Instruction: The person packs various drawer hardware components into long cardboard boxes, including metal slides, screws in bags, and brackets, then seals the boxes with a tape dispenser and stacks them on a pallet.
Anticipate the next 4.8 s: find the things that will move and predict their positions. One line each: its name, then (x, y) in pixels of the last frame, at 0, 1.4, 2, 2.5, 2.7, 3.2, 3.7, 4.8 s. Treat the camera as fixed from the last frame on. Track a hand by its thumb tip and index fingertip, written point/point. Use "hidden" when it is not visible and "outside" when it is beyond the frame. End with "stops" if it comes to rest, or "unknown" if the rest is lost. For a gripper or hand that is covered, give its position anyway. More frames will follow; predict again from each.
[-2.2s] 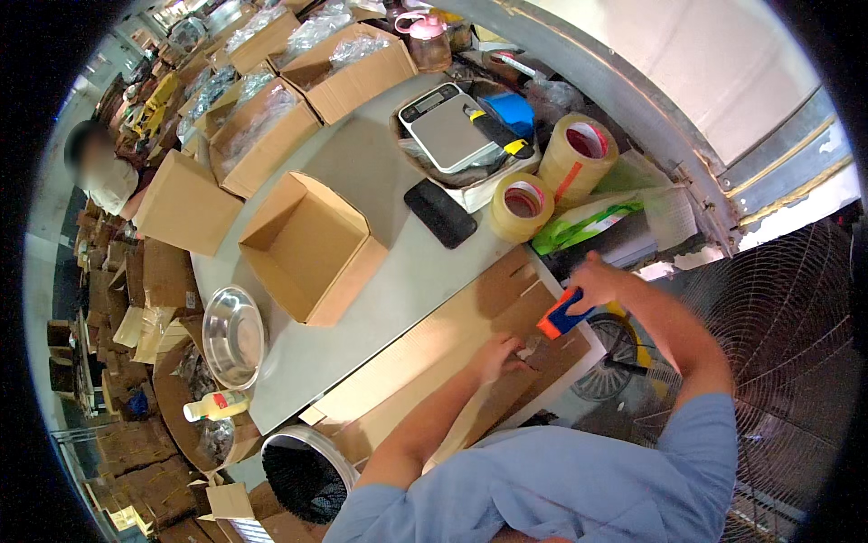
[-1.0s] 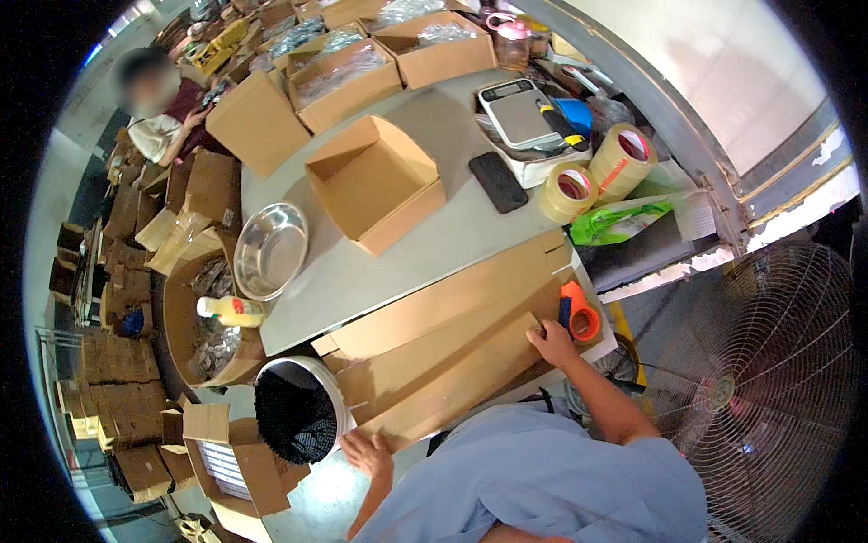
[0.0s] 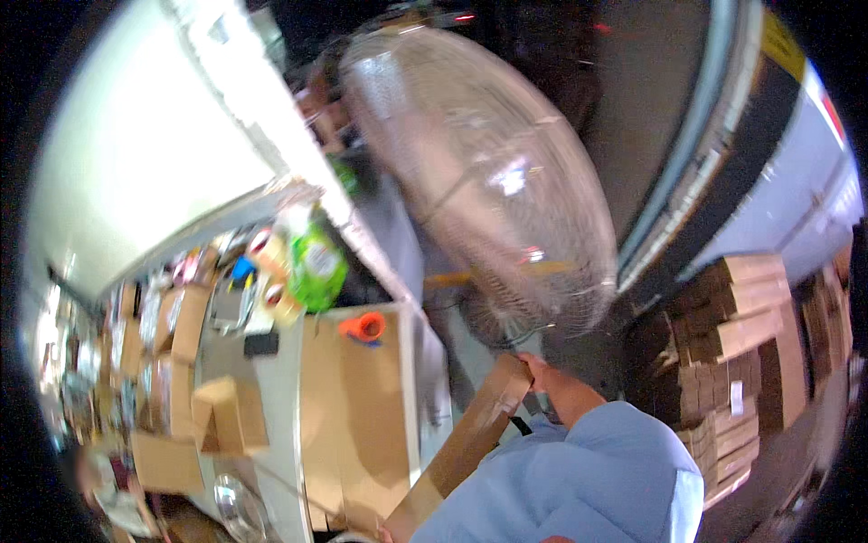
bundle of black rods: hidden hidden hidden hidden hidden outside (383, 532) (370, 417)
left hand: (384, 516)/(387, 510) (530, 410)/(521, 407) outside (368, 534)/(352, 527) (367, 539)/(360, 536) outside outside outside
right hand: (518, 349)/(511, 360) (666, 365)/(665, 367) (529, 367)/(533, 373) (468, 402)/(465, 393) (462, 396)/(458, 388) (382, 425)/(373, 423) (379, 513)/(363, 521) (371, 438)/(342, 424)

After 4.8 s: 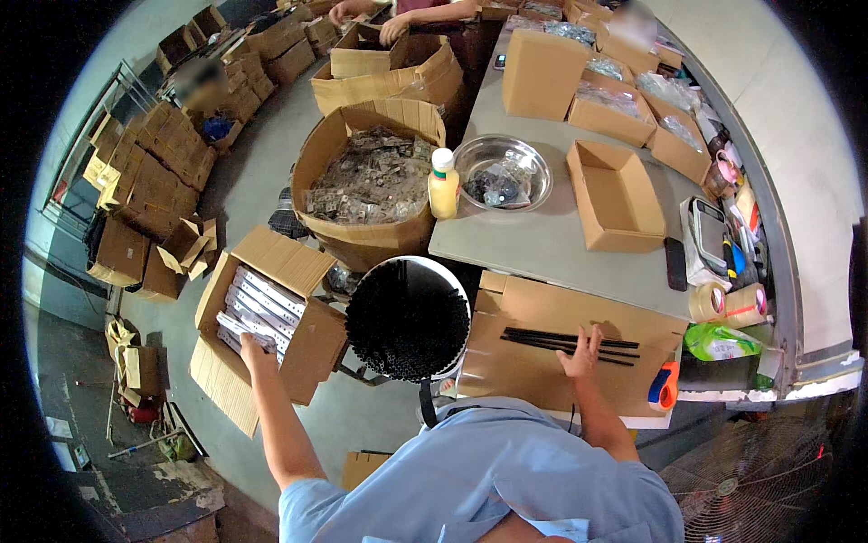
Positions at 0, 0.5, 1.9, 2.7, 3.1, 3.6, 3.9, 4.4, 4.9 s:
white metal drawer slide: (250, 335) (564, 342) (543, 332) (561, 331) stops
clear bag of dark hardware: (499, 183) (499, 183) (506, 177) (625, 333) (641, 358) (632, 345) (670, 350) stops
clear bag of dark round parts: hidden hidden hidden (494, 177) (479, 176) (554, 248) (599, 351) (595, 364) (626, 358)
small clear bag of screws: hidden hidden hidden hidden hidden hidden (590, 329) (583, 342) (601, 349)
left hand: (246, 329)/(255, 327) (518, 359)/(519, 344) (506, 198)/(487, 175) (519, 193)/(494, 161) (495, 170)/(471, 160) (545, 238)/(557, 237) (600, 351)/(600, 347) (589, 366)/(594, 359) (607, 373)/(607, 355)
right hand: (559, 353)/(581, 327) (605, 359)/(631, 343) (581, 332)/(580, 321) (616, 341)/(614, 335) (630, 367)/(638, 366) (595, 361)/(619, 338) (611, 350)/(598, 341) (619, 347)/(634, 336) (624, 350)/(629, 338)

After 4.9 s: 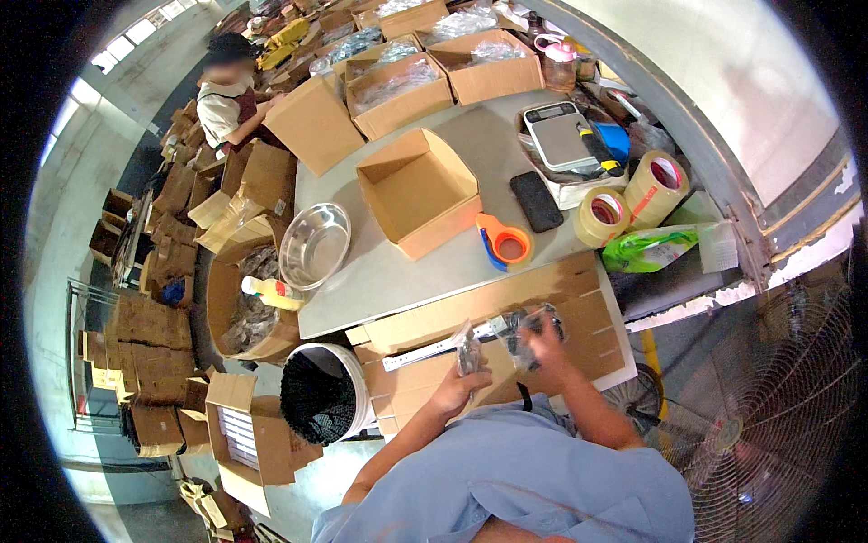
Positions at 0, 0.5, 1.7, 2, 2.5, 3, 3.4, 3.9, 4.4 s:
small clear bag of screws: (468, 353) (489, 380) (491, 358) (483, 364) (490, 360) (488, 364) (495, 363) (499, 373) (495, 377)
black wire brackets: hidden hidden hidden hidden hidden (284, 261) (284, 261) (324, 233) (307, 243)
left hand: (485, 374)/(484, 353) (479, 399)/(480, 366) (473, 396)/(492, 367) (476, 385)/(479, 347) outside/(343, 520) outside (347, 278)/(341, 267) (340, 220)/(328, 232) (337, 225)/(331, 229)
right hand: (520, 330)/(527, 312) (543, 324)/(558, 298) (503, 392)/(481, 376) (509, 374)/(501, 358) (515, 371)/(500, 358) (517, 376)/(493, 365) (519, 374)/(502, 361) (520, 384)/(505, 370) (511, 382)/(497, 372)

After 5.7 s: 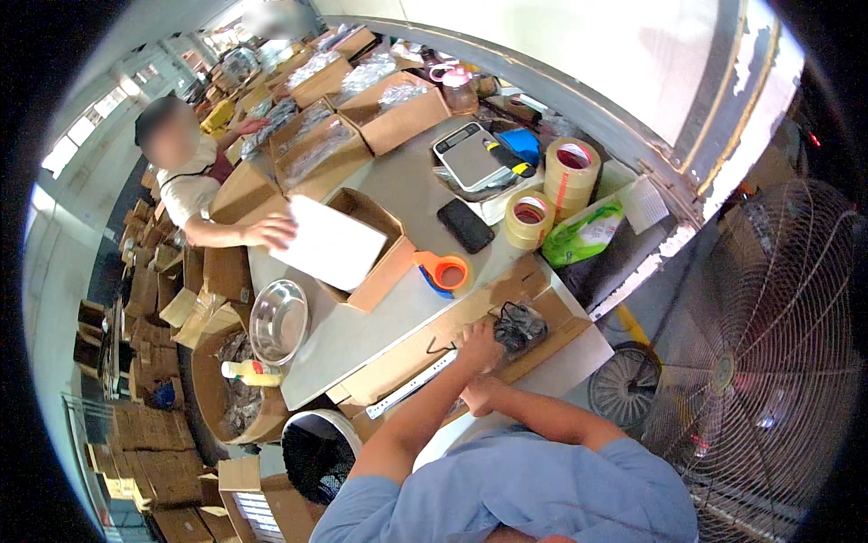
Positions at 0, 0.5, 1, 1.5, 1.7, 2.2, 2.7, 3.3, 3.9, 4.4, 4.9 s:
long cardboard box: (454, 353) (454, 357) (453, 362) (456, 364) (457, 359) (452, 368) (451, 371) (450, 333) (451, 373) stops
black wire brackets: (488, 330) (518, 320) (500, 329) stops
shallow open cardboard tray: (369, 248) (369, 248) (369, 248) (360, 245) (363, 244) (334, 250) (342, 349) (411, 411) (351, 313) (344, 232) (344, 232)
bunch of clear bags of silver hardware: hidden hidden hidden hidden (379, 264) (343, 255) (360, 372) (386, 389) (414, 407) (414, 407) (407, 407)
left hand: (497, 349)/(485, 324) (509, 322)/(509, 302) (384, 294)/(387, 300) (354, 289)/(366, 291) (358, 285)/(369, 288) (347, 307)/(352, 302) (331, 425)/(313, 408) (390, 454)/(372, 447) (324, 381)/(296, 368) (371, 324)/(374, 317) (454, 391)/(453, 374)
right hand: (476, 406)/(455, 393) (465, 404)/(447, 389) (479, 408)/(465, 398) (479, 410)/(465, 395) (478, 410)/(466, 394) (476, 417)/(466, 398) (484, 402)/(467, 390) (497, 402)/(479, 388) (494, 401)/(473, 392) (496, 406)/(473, 395) (487, 412)/(476, 400)

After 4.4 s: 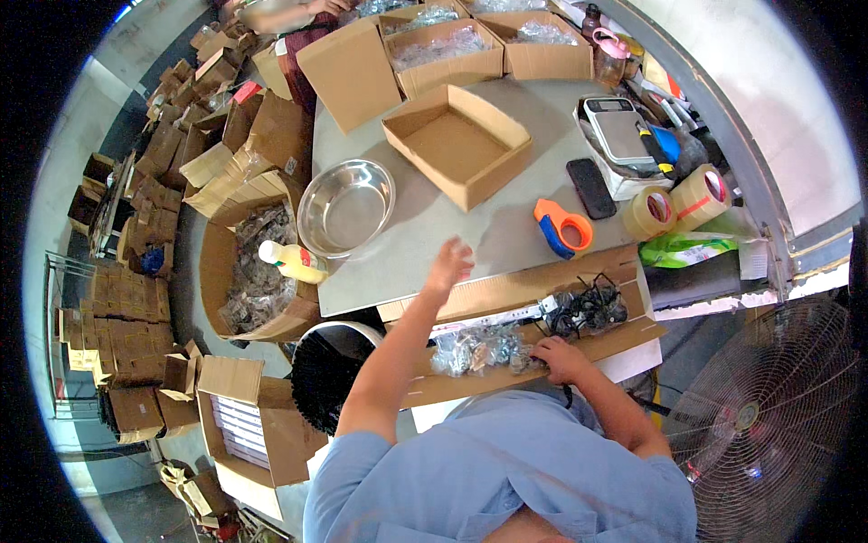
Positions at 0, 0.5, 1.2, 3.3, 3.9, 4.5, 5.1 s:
long cardboard box: (515, 326) (517, 326) (519, 326) (522, 314) (522, 325) (526, 327) (533, 332)
bunch of clear bags of silver hardware: (475, 350) (470, 348) (480, 345) (515, 332) (515, 332) hidden hidden
left hand: (463, 247)/(459, 240) (518, 345)/(522, 327) (491, 389)/(495, 360) (513, 357)/(493, 292) (511, 353)/(498, 305) (514, 344)/(507, 313) (505, 368)/(520, 324)
right hand: (551, 373)/(533, 355) (545, 377)/(542, 362) (533, 352)/(544, 349) (521, 299)/(524, 270) (534, 343)/(538, 303) (526, 336)/(535, 305) (581, 337)/(585, 301)

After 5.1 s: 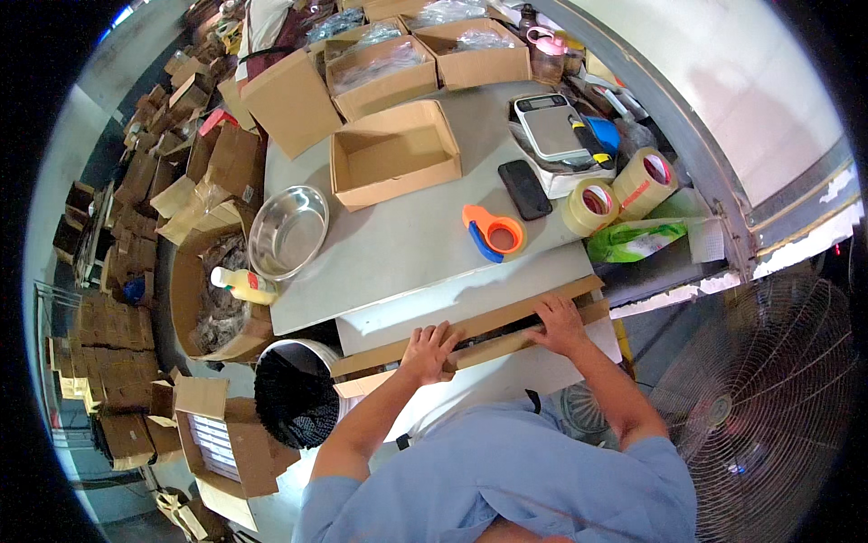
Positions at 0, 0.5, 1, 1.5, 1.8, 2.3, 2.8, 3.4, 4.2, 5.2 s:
orange and blue tape dispenser: (494, 233) (494, 233) (494, 233) (494, 233) (508, 228) (543, 286) (557, 353) (557, 400) (413, 348) (484, 320)
long cardboard box: (475, 339) (475, 342) (477, 342) (465, 344) (467, 345) (465, 346) (467, 342) (471, 340) (447, 347) (449, 343)
left hand: (451, 376)/(461, 332) (464, 377)/(461, 334) (469, 377)/(469, 334) (516, 355)/(526, 322) (525, 353)/(534, 320) (526, 352)/(534, 321) (521, 351)/(528, 322) (552, 338)/(555, 302) (412, 382)/(413, 358) (438, 367)/(441, 331)
right hand: (525, 341)/(527, 304) (538, 352)/(521, 302) (537, 352)/(523, 302) (501, 276)/(496, 245) (506, 266)/(500, 243) (540, 287)/(539, 278) (556, 353)/(553, 334) (554, 391)/(554, 377) (401, 337)/(405, 323) (475, 372)/(467, 350)

